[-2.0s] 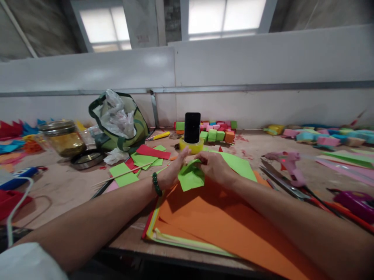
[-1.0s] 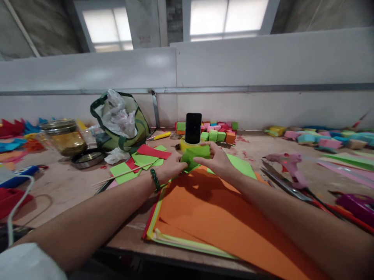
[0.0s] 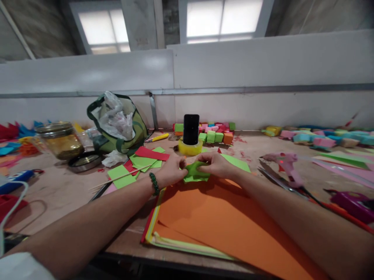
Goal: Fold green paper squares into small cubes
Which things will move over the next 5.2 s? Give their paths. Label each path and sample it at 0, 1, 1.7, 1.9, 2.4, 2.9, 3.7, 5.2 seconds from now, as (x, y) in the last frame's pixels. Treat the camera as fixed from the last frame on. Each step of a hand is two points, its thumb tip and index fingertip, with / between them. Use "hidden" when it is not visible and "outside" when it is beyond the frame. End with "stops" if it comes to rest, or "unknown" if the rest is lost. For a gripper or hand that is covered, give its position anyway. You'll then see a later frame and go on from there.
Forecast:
green origami paper cube: (196, 171) (193, 176) (197, 170) (198, 171) (195, 173) (193, 179) (193, 168) (184, 167)
right hand: (200, 170)/(196, 167) (202, 173)/(196, 175) (200, 171)/(192, 157) (198, 168)/(192, 153) (197, 171)/(190, 156) (193, 167)/(189, 155) (197, 170)/(193, 170) (192, 173)/(185, 163)

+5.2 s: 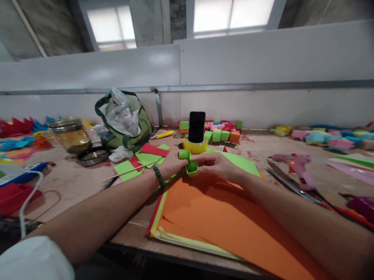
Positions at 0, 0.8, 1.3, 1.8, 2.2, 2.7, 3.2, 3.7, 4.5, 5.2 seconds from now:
green origami paper cube: (190, 164) (194, 172) (194, 170) (192, 164) (192, 159) (193, 160) (196, 164) (195, 161) (194, 161) (194, 167)
left hand: (190, 164)/(190, 163) (192, 171)/(196, 170) (194, 172)/(195, 168) (192, 164)/(195, 162) (193, 157)/(191, 156) (191, 157)/(195, 153) (195, 160)/(200, 157) (192, 159)/(193, 157) (199, 160)/(199, 159) (198, 168)/(195, 171)
right hand: (197, 170)/(190, 160) (200, 174)/(200, 175) (201, 168)/(199, 164) (200, 165)/(197, 163) (200, 159)/(198, 158) (200, 158)/(199, 160) (201, 157)/(202, 160) (201, 157)/(200, 160) (201, 157)/(200, 159) (201, 166)/(198, 166)

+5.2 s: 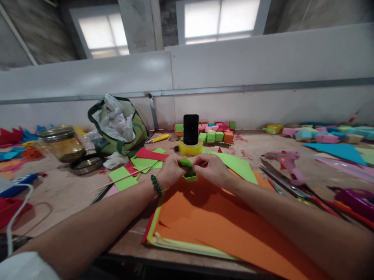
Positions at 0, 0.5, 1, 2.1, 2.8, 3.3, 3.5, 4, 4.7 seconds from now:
green origami paper cube: (189, 170) (190, 171) (191, 173) (191, 179) (190, 169) (190, 173) (189, 173) (190, 172) (194, 167)
left hand: (193, 170)/(190, 173) (188, 172)/(190, 176) (188, 173)/(189, 177) (189, 175)/(188, 179) (189, 148)/(199, 158) (193, 150)/(208, 161) (192, 150)/(206, 159) (189, 149)/(206, 160) (201, 163)/(205, 160)

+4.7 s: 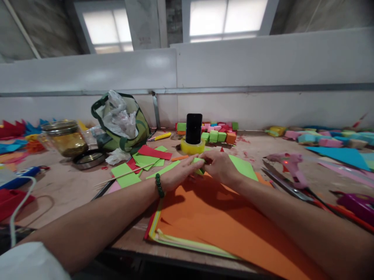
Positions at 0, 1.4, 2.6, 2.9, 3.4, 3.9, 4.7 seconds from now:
green origami paper cube: (199, 166) (192, 167) (254, 145) (227, 172) (193, 159) stops
creased green paper square: (242, 166) (242, 166) (242, 166) (242, 166) (242, 166) (230, 162) (210, 175)
left hand: (205, 162)/(207, 159) (195, 161)/(200, 165) (187, 151)/(186, 154) (183, 145)/(185, 152) (170, 138)/(176, 141) (185, 149)/(186, 149) (198, 171)/(208, 163)
right hand: (204, 163)/(199, 163) (193, 174)/(197, 175) (260, 153)/(260, 157) (241, 173)/(241, 179) (225, 160)/(224, 157) (249, 167)/(247, 168) (223, 173)/(221, 181)

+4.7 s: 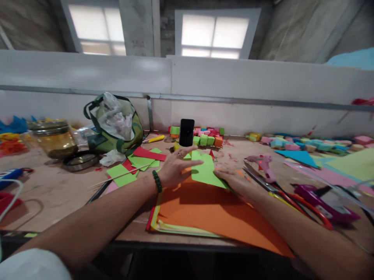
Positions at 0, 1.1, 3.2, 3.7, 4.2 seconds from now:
creased green paper square: (206, 170) (210, 167) (196, 187) (190, 180) (190, 179)
left hand: (191, 170)/(201, 162) (197, 168)/(198, 151) (179, 197)/(183, 199) (178, 186)/(168, 186) (181, 186)/(177, 178)
right hand: (212, 171)/(211, 179) (201, 168)/(203, 153) unknown

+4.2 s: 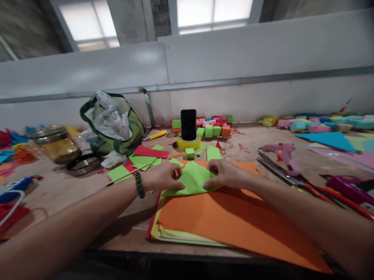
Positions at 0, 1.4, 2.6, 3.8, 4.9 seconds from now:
creased green paper square: (192, 179) (199, 199) (198, 201) (187, 181) (199, 202)
left hand: (185, 186)/(180, 176) (197, 180)/(188, 185) (198, 179)/(188, 188) (188, 163)/(183, 171) (200, 179)/(189, 187)
right hand: (204, 186)/(210, 176) (202, 178)/(218, 185) (201, 180)/(218, 188) (213, 179)/(212, 171) (200, 184)/(198, 173)

